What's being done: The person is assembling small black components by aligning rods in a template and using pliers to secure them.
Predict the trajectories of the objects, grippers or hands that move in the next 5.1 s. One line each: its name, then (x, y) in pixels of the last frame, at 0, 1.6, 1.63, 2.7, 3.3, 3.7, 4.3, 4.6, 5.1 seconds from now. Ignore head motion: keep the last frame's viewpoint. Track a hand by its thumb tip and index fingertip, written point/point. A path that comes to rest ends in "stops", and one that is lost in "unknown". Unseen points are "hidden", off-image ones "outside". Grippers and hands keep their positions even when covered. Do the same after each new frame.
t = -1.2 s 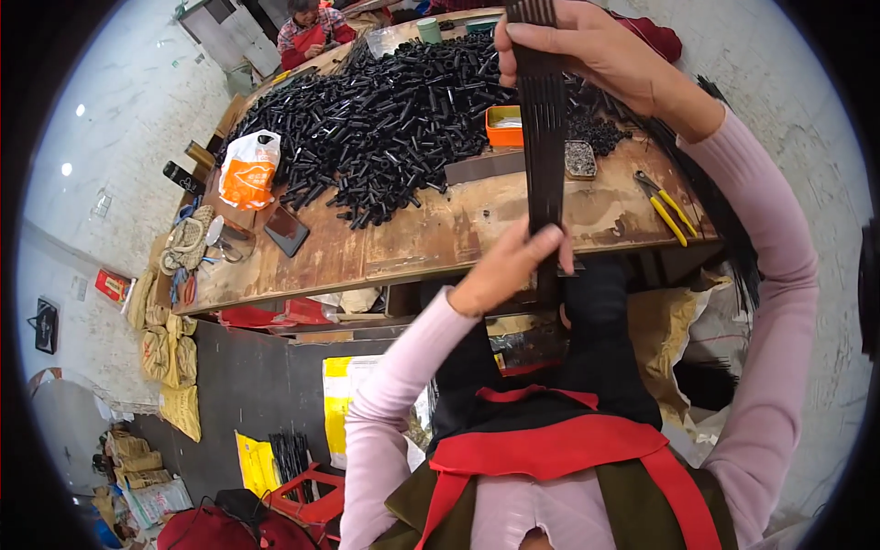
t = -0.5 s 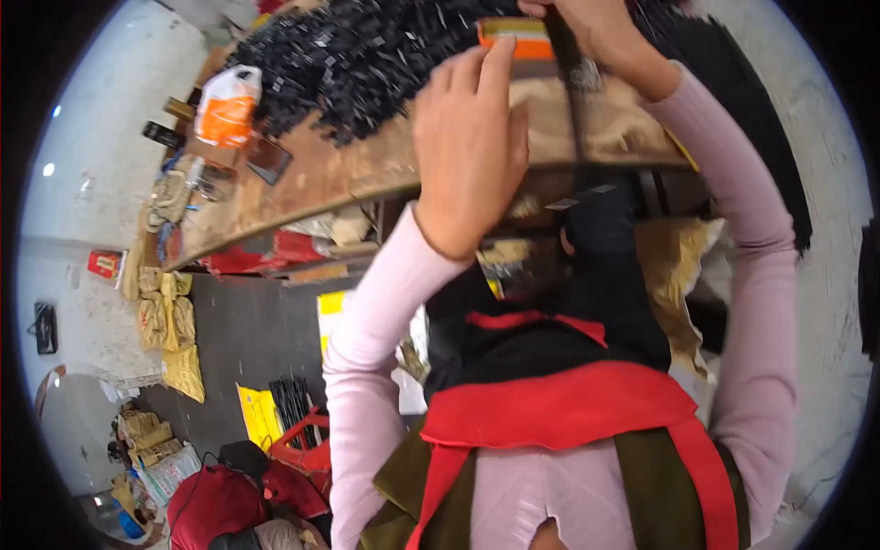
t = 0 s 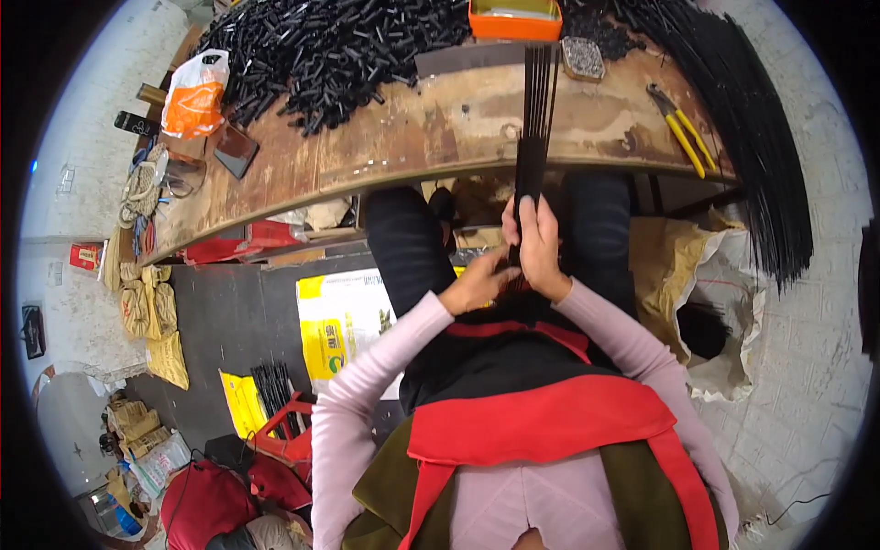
bundle of thin black rods: (529, 179) (518, 182) (516, 184) (521, 300) (513, 321) (516, 328) stops
black plastic tubular runner: hidden (356, 73) (361, 74) (634, 170) (403, 201) (399, 225) (410, 221) stops
small black plastic ring: hidden hidden hidden (684, 203) (438, 182) (438, 203) (446, 200) stops
left hand: (517, 272)/(524, 251) (357, 83)/(354, 60) (364, 88)/(360, 66) (641, 188)/(647, 162) (417, 179)/(429, 168) (430, 212)/(442, 205) (445, 212)/(449, 206) (443, 212)/(451, 206) (445, 212)/(448, 188)
right hand: (526, 195)/(512, 211) (510, 176)/(504, 176) (510, 176)/(504, 175) (508, 212)/(491, 215) (484, 263)/(481, 259) (489, 270)/(486, 266) stops

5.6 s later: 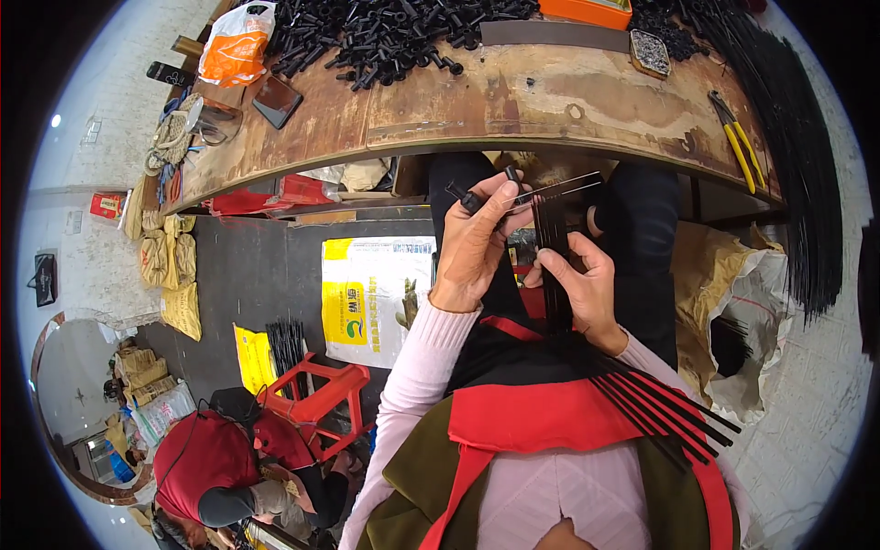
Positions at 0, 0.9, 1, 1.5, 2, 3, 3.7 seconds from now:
black plastic tubular runner: (465, 198) (462, 217) (467, 218) (466, 215) (474, 213) (517, 167) (513, 150)
left hand: (507, 188)/(514, 177) (514, 212)/(517, 184) (520, 218)/(516, 186) (519, 214)/(516, 182) (510, 213)/(524, 192) (522, 181)/(547, 169) (515, 162)/(509, 144)
right hand: (542, 255)/(538, 251) (539, 252)/(538, 250) (538, 254)/(537, 252) (543, 245)/(539, 235) (540, 245)/(531, 237) (542, 246)/(521, 215) (542, 235)/(524, 209)

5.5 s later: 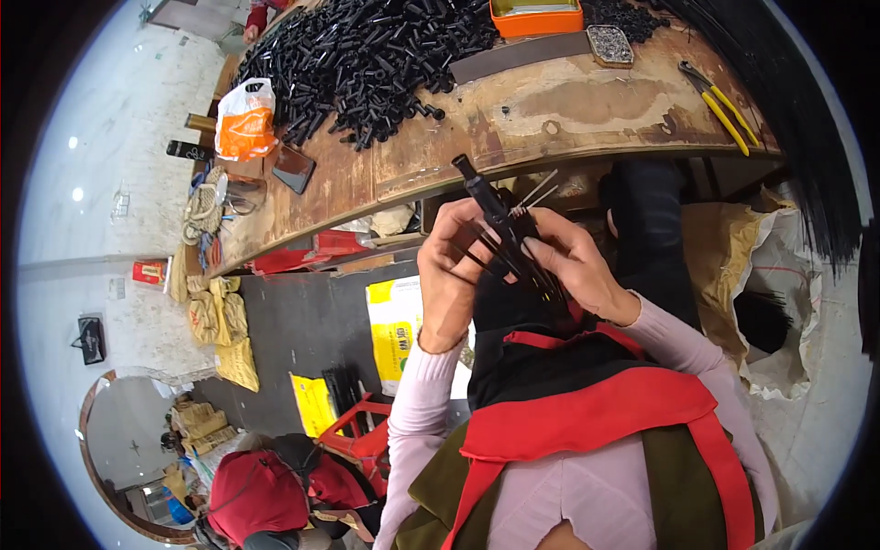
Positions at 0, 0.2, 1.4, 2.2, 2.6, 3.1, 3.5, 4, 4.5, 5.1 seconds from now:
bundle of thin black rods: (529, 272) (509, 267) (493, 240) (492, 268) (483, 218) (485, 222) (486, 226) (486, 221) (487, 226) (488, 234)
black plastic tubular runner: (483, 194) (466, 194) (461, 174) (459, 194) (467, 147) (479, 151) (482, 161) (474, 162) (477, 168) (475, 175)
left hand: (496, 233)/(488, 206) (483, 233)/(479, 204) (472, 211)/(473, 179) (478, 220)/(482, 185) (512, 203)/(495, 186) (505, 198)/(500, 177) (509, 204)/(500, 192) (516, 199)/(503, 190) (521, 203)/(517, 192) (517, 212)/(520, 209)
right hand: (526, 243)/(508, 220) (519, 247)/(510, 226) (509, 223)/(504, 214) (509, 241)/(503, 233) (513, 217)/(513, 206) (515, 212)/(516, 193) (517, 212)/(517, 204) (519, 219)/(522, 212) (519, 223)/(524, 211) (522, 220)/(496, 219)

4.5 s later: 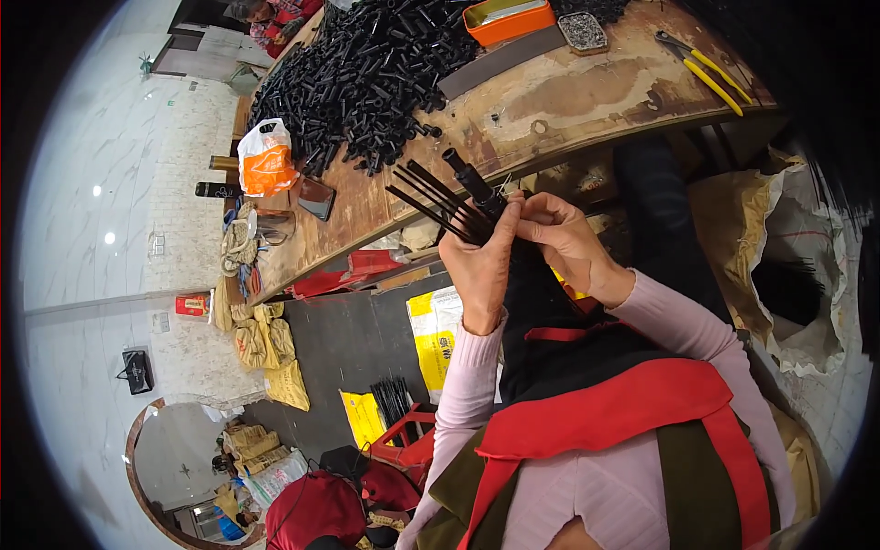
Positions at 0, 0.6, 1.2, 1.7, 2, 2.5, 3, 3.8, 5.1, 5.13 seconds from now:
bundle of thin black rods: (488, 231) (491, 239) (504, 245) (522, 231) (519, 237) (517, 240) (517, 241) (527, 250) (511, 247) (513, 246)
black plastic tubular runner: (472, 179) (472, 185) (493, 211) (515, 193) (512, 199) (507, 198) (514, 200) (533, 214) (512, 207) (512, 208)
yellow-handled pliers: (701, 67) (701, 67) (689, 56) (646, 199) (611, 236) (604, 243) (598, 235) (622, 274) (593, 252) (595, 253)
left hand: (515, 206)/(511, 196) (513, 214)/(518, 211) (532, 247)/(535, 226) (565, 227)/(567, 211) (553, 234)/(566, 208) (549, 234)/(563, 207) (554, 241)/(569, 209) (563, 256)/(577, 213) (544, 250)/(554, 235) (545, 251)/(553, 235)
right hand: (520, 225)/(523, 213) (523, 221)/(500, 223) (676, 99)/(690, 80) (647, 209)/(635, 201) (627, 246)/(594, 214) (635, 244)/(595, 208) (625, 233)/(578, 196) (637, 313)/(635, 298) (607, 264)/(612, 273) (607, 263)/(612, 275)

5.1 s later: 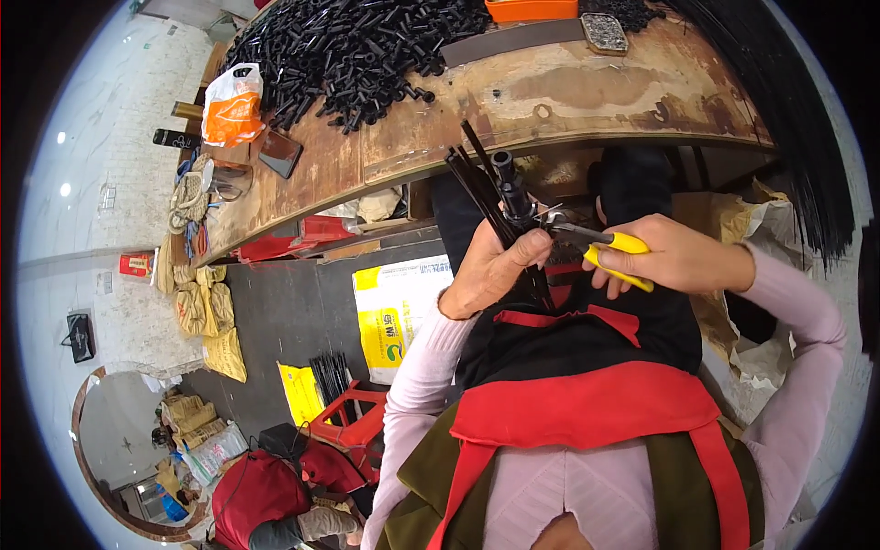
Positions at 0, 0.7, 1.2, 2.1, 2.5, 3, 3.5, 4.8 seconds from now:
bundle of thin black rods: (506, 227) (508, 227) (516, 221) (509, 213) (509, 214) (513, 209) (514, 221) (517, 224)
black plastic tubular runner: (512, 187) (515, 181) (521, 175) (513, 172) (513, 172) (518, 163) (522, 175) (535, 180)
yellow-handled pliers: (600, 246) (604, 246) (618, 223) (607, 205) (603, 193) (610, 193) (604, 226) (620, 255)
left hand: (544, 237)/(547, 222) (547, 229)/(549, 232) (557, 216)/(550, 238) (543, 212)/(545, 212) (544, 215)/(548, 214) (550, 200)/(543, 212) (550, 221)/(546, 233) (557, 229)/(572, 204)
right hand: (602, 258)/(600, 270) (598, 261)/(626, 290) (611, 234)/(642, 243) (629, 216)/(587, 167) (621, 199)/(584, 150) (634, 199)/(599, 146) (620, 258)/(610, 197) (643, 306)/(625, 292)

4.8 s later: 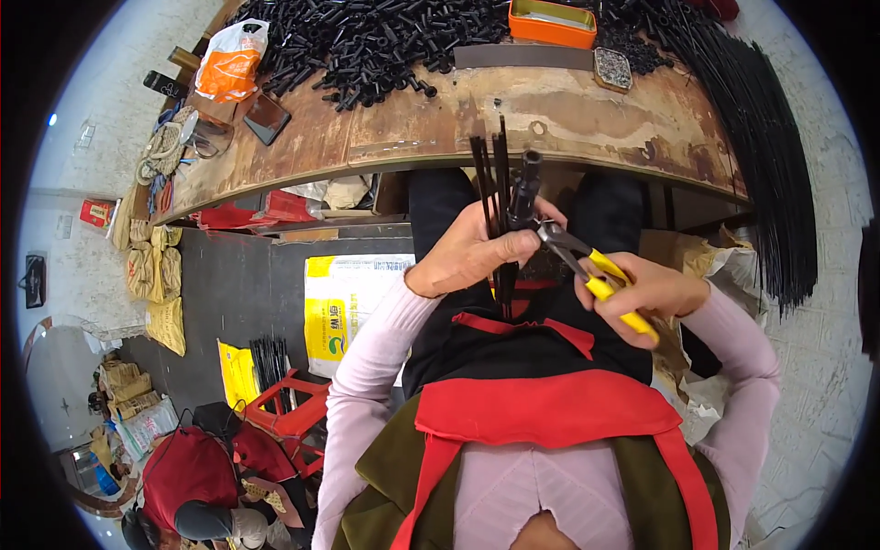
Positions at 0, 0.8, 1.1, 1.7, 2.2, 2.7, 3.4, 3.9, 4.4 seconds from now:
bundle of thin black rods: (500, 227) (500, 227) (487, 227) (505, 175) (488, 209) (483, 240) (496, 227) (493, 224) (488, 223)
black plastic tubular runner: (525, 188) (521, 193) (502, 199) (514, 136) (499, 171) (503, 197) (521, 189) (517, 187) (512, 184)
yellow-handled pliers: (593, 272) (588, 263) (590, 257) (617, 65) (624, 99) (623, 213) (621, 203) (616, 209) (609, 206)
left hand: (540, 237)/(555, 218) (542, 240)/(543, 226) (534, 247)/(538, 215) (531, 163)/(539, 163) (518, 206)/(527, 198) (489, 231)/(533, 200) (505, 220)/(546, 201) (502, 223)/(542, 198) (501, 219)/(538, 191)
right hand: (609, 322)/(591, 308) (583, 279)/(586, 294) (591, 278)/(603, 262) (624, 74)/(625, 66) (601, 89)/(594, 93) (553, 238)/(562, 222) (550, 227)/(558, 216) (544, 231)/(550, 220) (539, 226)/(545, 217)

